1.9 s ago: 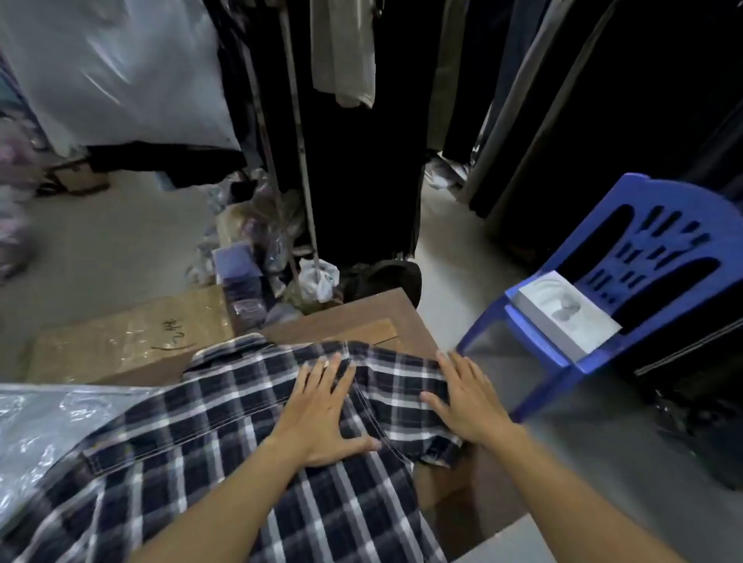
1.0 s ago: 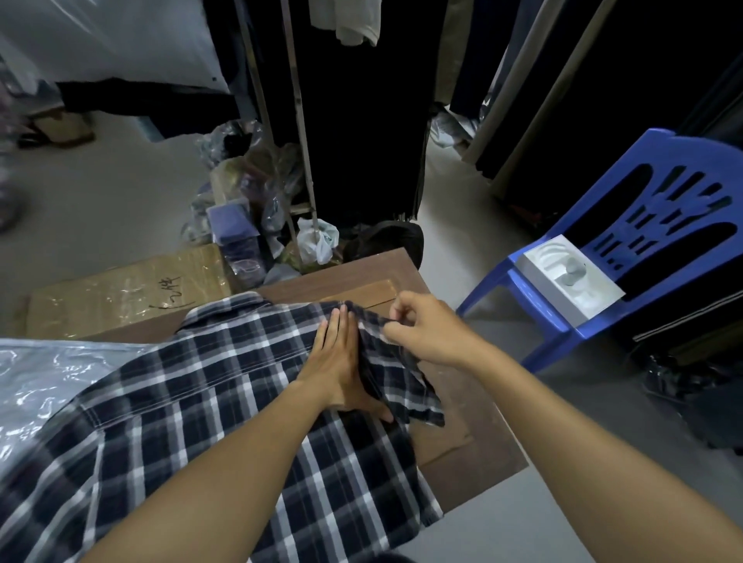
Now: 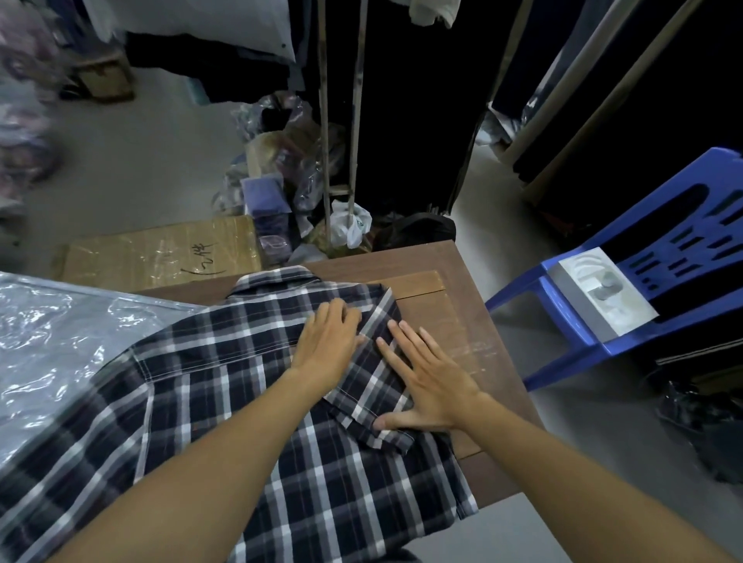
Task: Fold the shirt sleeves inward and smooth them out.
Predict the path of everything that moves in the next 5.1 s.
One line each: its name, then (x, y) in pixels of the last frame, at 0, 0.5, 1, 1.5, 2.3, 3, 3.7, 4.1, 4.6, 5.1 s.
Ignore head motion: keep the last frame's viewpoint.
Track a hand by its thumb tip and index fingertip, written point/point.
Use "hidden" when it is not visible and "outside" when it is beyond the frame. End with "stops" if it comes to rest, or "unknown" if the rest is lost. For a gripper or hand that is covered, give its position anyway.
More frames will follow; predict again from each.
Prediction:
dark plaid shirt: (290, 447) (293, 449) (282, 445) (305, 427) (305, 428) (311, 425) (322, 424) (322, 429) (324, 427) (324, 421)
left hand: (363, 334)/(355, 317) (343, 323)/(340, 303) (151, 327)/(151, 343) (166, 300)/(162, 312) (72, 384)/(51, 400) (221, 331)/(216, 352) (213, 462)/(199, 428) (221, 464)/(212, 351) (226, 463)/(206, 330) (186, 329)/(172, 315)
right hand: (376, 423)/(384, 335) (349, 367)/(364, 310) (387, 294)/(383, 292) (360, 280)/(374, 250) (166, 471)/(177, 331) (234, 388)/(228, 311) (262, 358)/(263, 346) (263, 350)/(265, 344) (264, 355)/(263, 346) (416, 291)/(422, 282)

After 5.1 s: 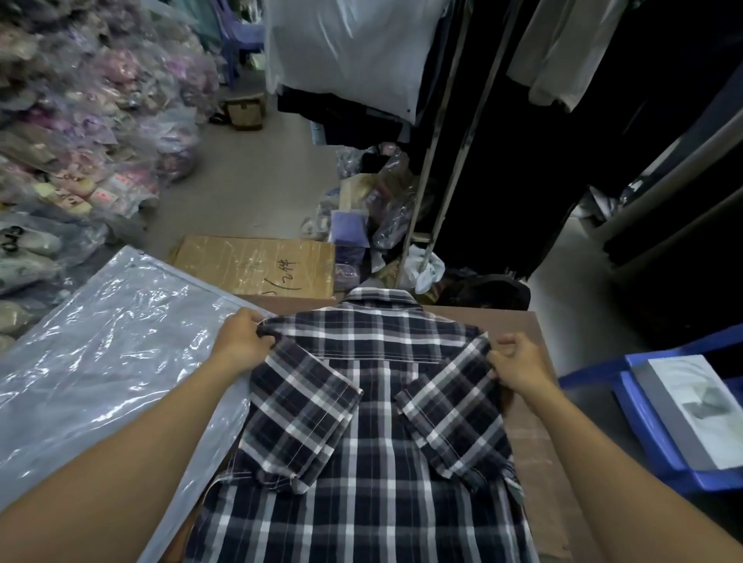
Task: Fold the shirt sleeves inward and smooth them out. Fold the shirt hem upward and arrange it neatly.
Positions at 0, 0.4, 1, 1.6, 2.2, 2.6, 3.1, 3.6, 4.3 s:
dark plaid shirt: (371, 464) (372, 455) (383, 338) (374, 404) (361, 429) (360, 431) (361, 444) (358, 439) (357, 416)
left hand: (270, 338)/(261, 322) (266, 317)/(266, 316) (272, 189)/(269, 177) (279, 344)/(265, 362) (257, 370)/(264, 376) (253, 380)/(265, 383) (263, 379)/(271, 384) (250, 347)/(245, 334) (362, 352)/(343, 303)
right hand: (489, 356)/(496, 348) (488, 329)/(482, 333) (534, 196)/(521, 193) (484, 338)/(507, 363) (455, 384)/(456, 386) (469, 394)/(451, 384) (459, 384)/(450, 384) (464, 350)/(458, 345) (374, 336)/(384, 300)

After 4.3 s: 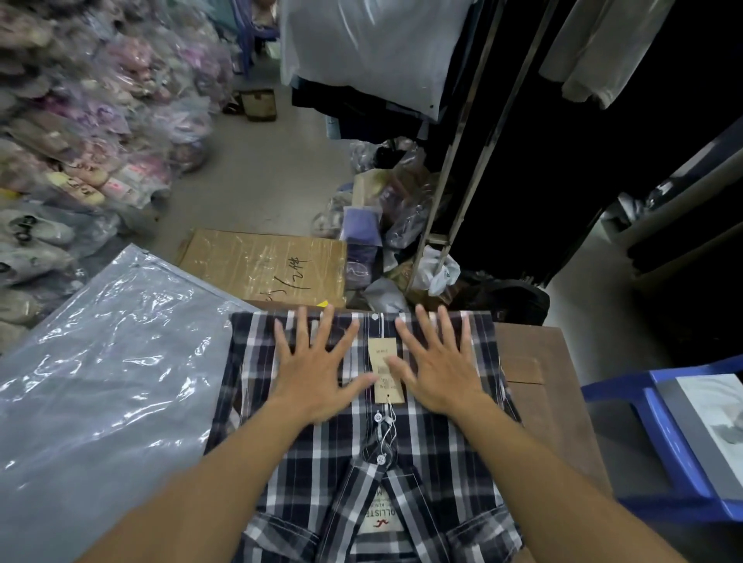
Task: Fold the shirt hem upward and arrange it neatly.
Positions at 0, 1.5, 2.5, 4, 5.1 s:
dark plaid shirt: (369, 441) (396, 466) (318, 436) (309, 453) (332, 448)
left hand: (376, 371)/(356, 315) (394, 498)/(403, 369) (274, 361)/(281, 374) (327, 390)/(312, 327) (294, 311)/(291, 316)
right hand: (389, 353)/(400, 313) (477, 415)/(495, 366) (337, 370)/(345, 338) (322, 422)/(344, 365) (391, 475)/(402, 449)

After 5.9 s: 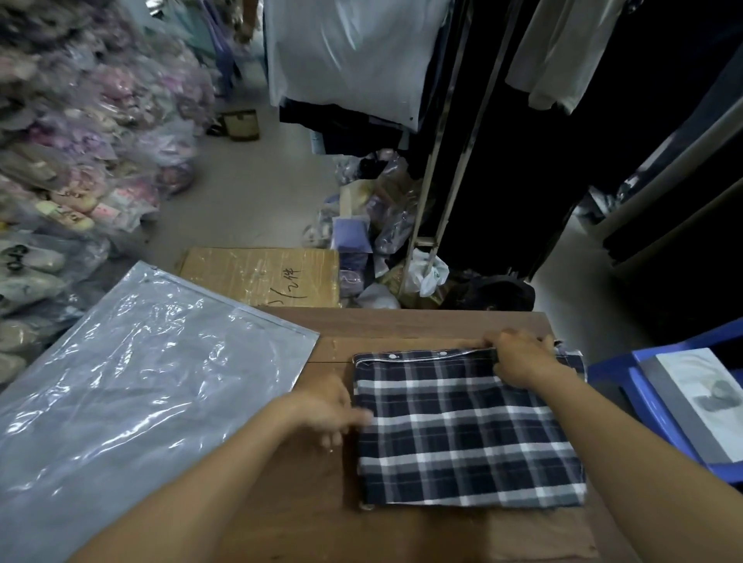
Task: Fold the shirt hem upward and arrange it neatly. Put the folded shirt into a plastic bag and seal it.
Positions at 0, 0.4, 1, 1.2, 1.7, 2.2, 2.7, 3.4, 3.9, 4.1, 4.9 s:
dark plaid shirt: (468, 430) (471, 415) (471, 415) (471, 415) (471, 415) (471, 415) (471, 415) (471, 415) (471, 415) (471, 415) (471, 421)
translucent plastic zip bag: (134, 412) (113, 433) (134, 426) (139, 439) (147, 449) (168, 429) (159, 416) (176, 379) (153, 416) (137, 424) (117, 453)
left hand: (371, 415)/(348, 428) (279, 302)/(221, 295) (292, 345)/(266, 313) (299, 386)/(277, 339) (305, 374)/(289, 352) (295, 343)/(310, 329) (243, 320)/(252, 323) (223, 317)/(218, 321) (223, 358)/(213, 364) (234, 384)/(223, 364) (247, 373)/(255, 358)
right hand: (503, 365)/(484, 353) (439, 358)/(422, 336) (304, 336)/(306, 339) (279, 334)/(275, 355) (283, 347)/(283, 354) (292, 323)/(294, 335) (311, 360)/(318, 360) (315, 371)/(316, 378) (302, 386)/(295, 360) (278, 437)/(274, 370) (371, 427)/(345, 421)

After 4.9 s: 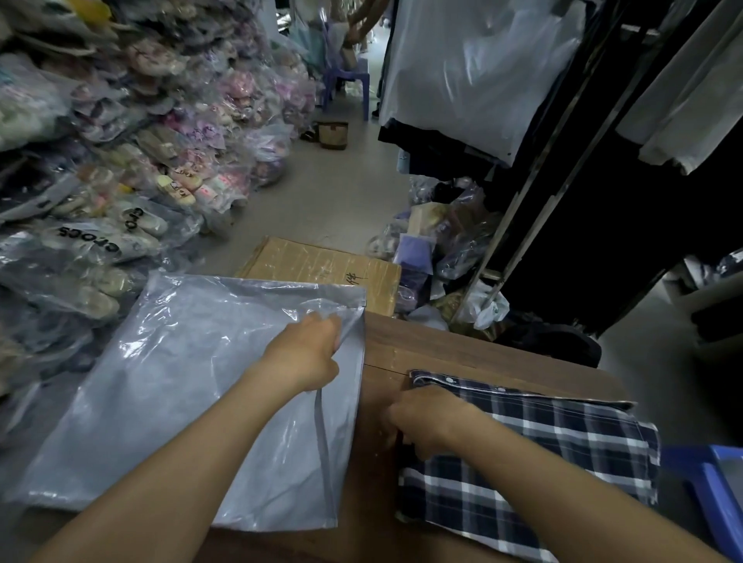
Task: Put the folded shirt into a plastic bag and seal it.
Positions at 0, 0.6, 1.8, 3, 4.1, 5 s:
dark plaid shirt: (528, 464) (456, 451) (434, 431) (323, 422) (255, 423) (308, 428)
translucent plastic zip bag: (209, 400) (209, 402) (214, 402) (241, 409) (271, 408) (308, 403)
left hand: (322, 360)/(331, 348) (335, 378)/(340, 365) (351, 369)/(355, 354) (388, 383)/(391, 359) (425, 397)/(423, 384) (454, 313)/(451, 315)
right hand: (420, 442)/(395, 429) (363, 407)/(351, 406) (426, 373)/(432, 353) (410, 360)/(411, 358) (431, 323)/(425, 340) (450, 324)/(451, 335)

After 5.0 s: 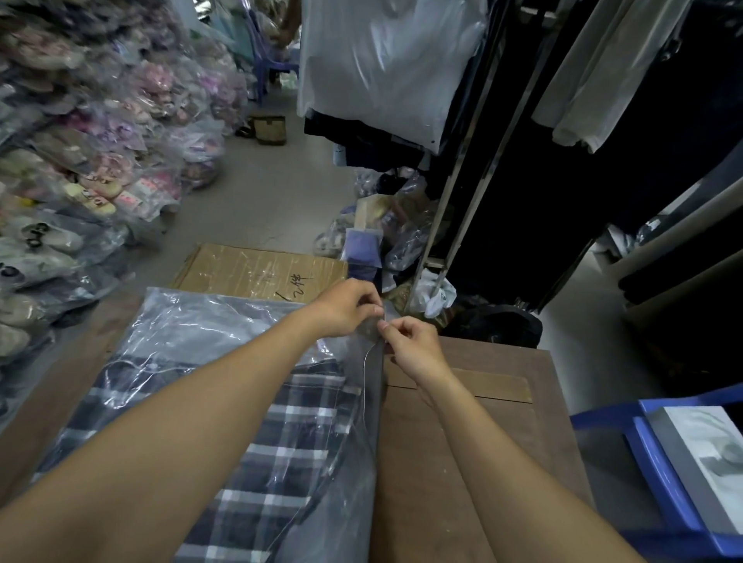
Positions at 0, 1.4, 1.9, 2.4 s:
dark plaid shirt: (226, 459) (252, 425) (233, 434) (318, 413)
translucent plastic zip bag: (226, 430) (264, 414) (260, 415) (333, 400)
left hand: (382, 311)/(380, 313) (394, 285)/(397, 291) (253, 385)/(237, 339) (308, 425)/(296, 326)
right hand: (379, 322)/(379, 334) (396, 545)/(418, 558) (290, 391)/(316, 351) (348, 393)/(375, 336)

